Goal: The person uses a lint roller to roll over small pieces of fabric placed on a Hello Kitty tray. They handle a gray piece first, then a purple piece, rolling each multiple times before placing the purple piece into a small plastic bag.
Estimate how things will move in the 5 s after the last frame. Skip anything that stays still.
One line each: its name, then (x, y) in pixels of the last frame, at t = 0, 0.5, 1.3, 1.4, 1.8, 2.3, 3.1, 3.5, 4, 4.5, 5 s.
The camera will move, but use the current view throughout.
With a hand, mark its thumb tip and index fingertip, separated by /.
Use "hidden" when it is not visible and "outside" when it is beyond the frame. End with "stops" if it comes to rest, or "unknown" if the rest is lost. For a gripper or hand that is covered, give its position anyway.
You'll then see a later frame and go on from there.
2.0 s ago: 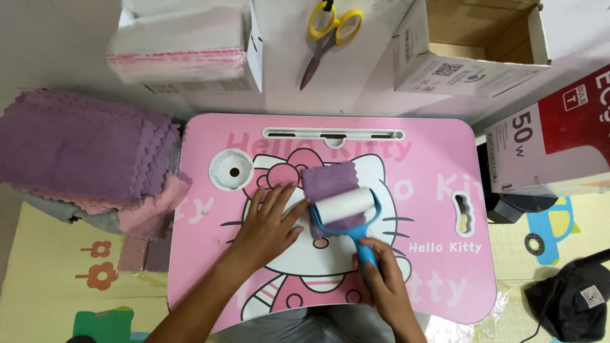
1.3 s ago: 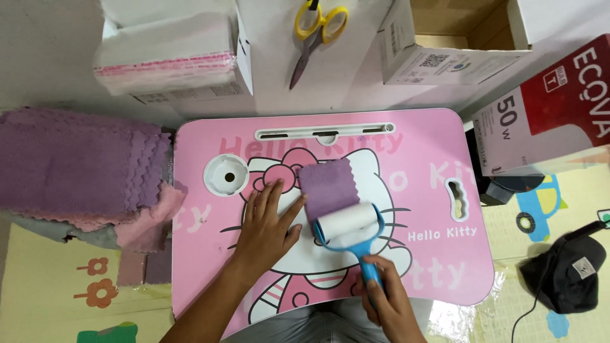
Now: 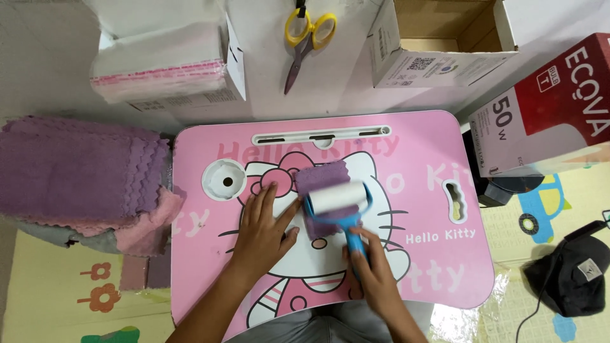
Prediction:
blue lint roller: (347, 222) (355, 224) (341, 220) (350, 231) (367, 238) (325, 185) (352, 233) (345, 182) (368, 253) (325, 187) (363, 251)
left hand: (296, 226)/(300, 198) (295, 226)/(300, 199) (281, 222)/(288, 191) (283, 222)/(295, 194) (288, 222)/(295, 195) (288, 221)/(280, 185) (287, 221)/(300, 200) (289, 221)/(301, 200) (288, 221)/(301, 199) (290, 222)/(278, 185) (287, 220)/(300, 200)
right hand: (356, 250)/(351, 231) (368, 249)/(360, 235) (359, 241)/(348, 231) (366, 251)/(356, 242) (382, 260)/(373, 250) (340, 209)/(328, 193) (356, 266)/(354, 242) (346, 213)/(344, 190) (379, 279)/(370, 266) (338, 203)/(329, 198) (374, 272)/(365, 262)

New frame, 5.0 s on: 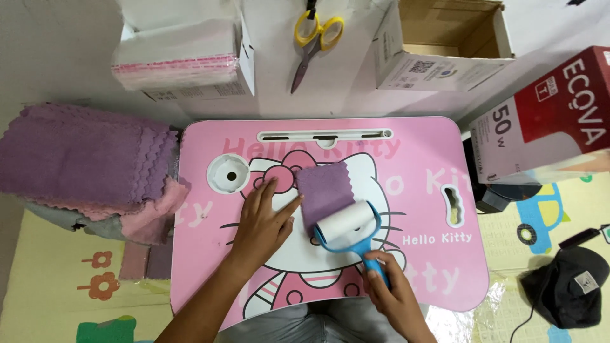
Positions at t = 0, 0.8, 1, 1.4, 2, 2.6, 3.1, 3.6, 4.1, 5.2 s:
blue lint roller: (361, 248) (477, 109) (470, 69) (459, 53) stops
small purple cloth with scalloped edges: (327, 197) (327, 197) (327, 197) (327, 197) (327, 197) (328, 200) (328, 202) (332, 206) (333, 211) (336, 212)
left hand: (288, 215)/(302, 195) (290, 218)/(303, 197) (290, 217)/(303, 196) (289, 217)/(303, 195) (292, 212)/(297, 189) (300, 182)/(295, 171) (304, 179)/(305, 174) (315, 188)/(312, 184) (309, 205)/(324, 197) (314, 228)/(324, 225)
right hand: (371, 268)/(362, 259) (484, 169)/(494, 134) (486, 127)/(493, 82) (503, 83)/(484, 38) (496, 118)/(492, 106) (340, 178)/(341, 157) (339, 179)/(345, 167) (349, 187)/(350, 181) (356, 205)/(352, 196) (362, 224)/(353, 216)

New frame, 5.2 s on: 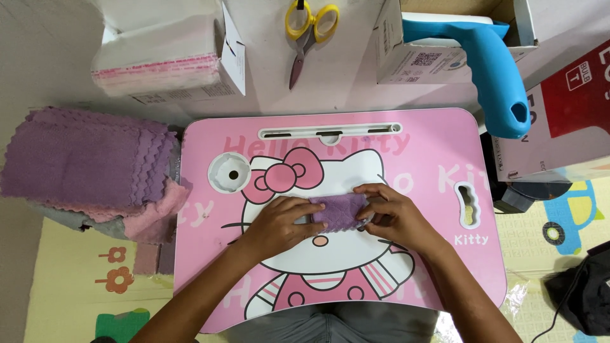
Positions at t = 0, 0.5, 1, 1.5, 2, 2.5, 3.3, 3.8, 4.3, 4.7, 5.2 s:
blue lint roller: (475, 38) (475, 38) (475, 38) (475, 38) (475, 38) (475, 39) (403, 223) (360, 227) (357, 226) (365, 238) (341, 207)
small purple cloth with scalloped edges: (339, 212) (340, 212) (338, 210) (326, 202) stops
left hand: (315, 230)/(325, 227) (316, 234)/(324, 229) (304, 225)/(312, 222) (289, 195)/(306, 184) (289, 195)/(304, 180) (295, 198)/(307, 179) (296, 199)/(307, 181) (294, 198)/(305, 181) (293, 199)/(303, 180) (293, 199)/(301, 180) (281, 196)/(294, 174)
right hand: (365, 227)/(355, 218) (367, 235)/(360, 224) (363, 236)/(356, 233) (326, 250)/(317, 239) (399, 198)/(391, 187) (541, 38)/(486, 15) (421, 262)/(416, 248) (370, 249)/(364, 242) (367, 248)/(361, 242) (375, 258)/(369, 252) (353, 228)/(345, 218)

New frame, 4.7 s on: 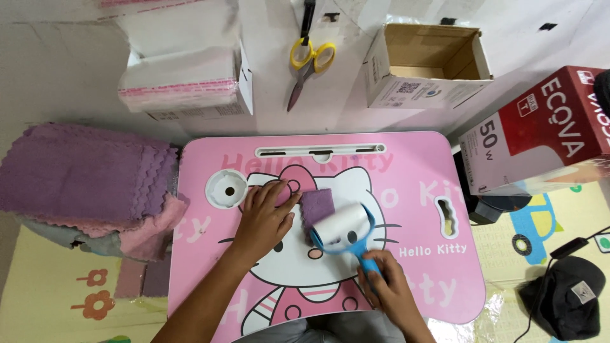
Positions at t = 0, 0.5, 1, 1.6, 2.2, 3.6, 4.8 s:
blue lint roller: (357, 248) (335, 218) (352, 253) (340, 227) (341, 232) (386, 247) (365, 260)
left hand: (290, 211)/(298, 192) (279, 208)/(292, 187) (283, 208)/(300, 192) (283, 209)/(299, 194) (284, 209)/(301, 194) (309, 207)/(327, 208) (288, 204)/(297, 195)
right hand: (369, 265)/(363, 259) (348, 236)/(340, 228) (361, 277)/(356, 264) (349, 250)/(345, 238) (355, 252)/(347, 245) (401, 271)/(396, 260) (377, 284)/(373, 273)

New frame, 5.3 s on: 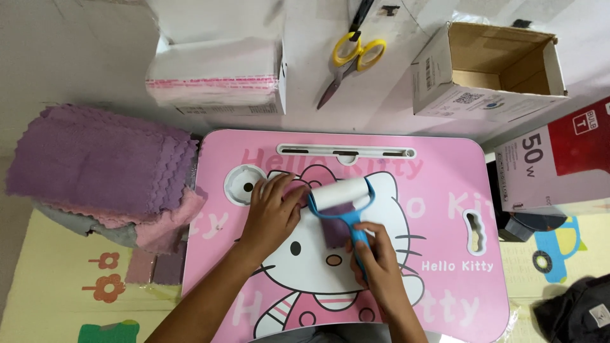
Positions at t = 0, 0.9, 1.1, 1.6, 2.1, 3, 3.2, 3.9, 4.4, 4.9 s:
blue lint roller: (351, 217) (358, 218) (358, 207) (383, 256) (355, 213) (361, 235) (356, 222) (365, 234) (376, 222) (377, 265)
left hand: (296, 203)/(304, 188) (306, 211)/(315, 196) (304, 212)/(315, 196) (305, 212)/(319, 194) (303, 211)/(315, 191) (298, 214)/(316, 194) (294, 213)/(314, 191) (297, 215)/(318, 197) stops
right hand: (360, 241)/(354, 230) (359, 246)/(358, 229) (360, 232)/(359, 217) (401, 276)/(391, 267) (379, 225)/(366, 220) (370, 260)/(363, 246) (363, 247)/(357, 235) (385, 252)/(373, 244) (400, 235)/(387, 231) (390, 287)/(383, 280)

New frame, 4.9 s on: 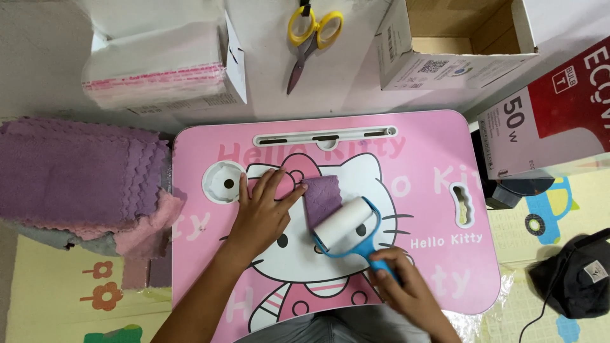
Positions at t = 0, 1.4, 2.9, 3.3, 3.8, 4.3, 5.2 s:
blue lint roller: (364, 248) (335, 197) (362, 239) (362, 246) (339, 211) (385, 256) (501, 53)
right hand: (379, 268)/(372, 262) (356, 207)/(346, 205) (373, 263)/(365, 254) (377, 266)/(368, 261) (356, 231)/(344, 224) (398, 279)/(389, 272) (516, 96)/(511, 55)

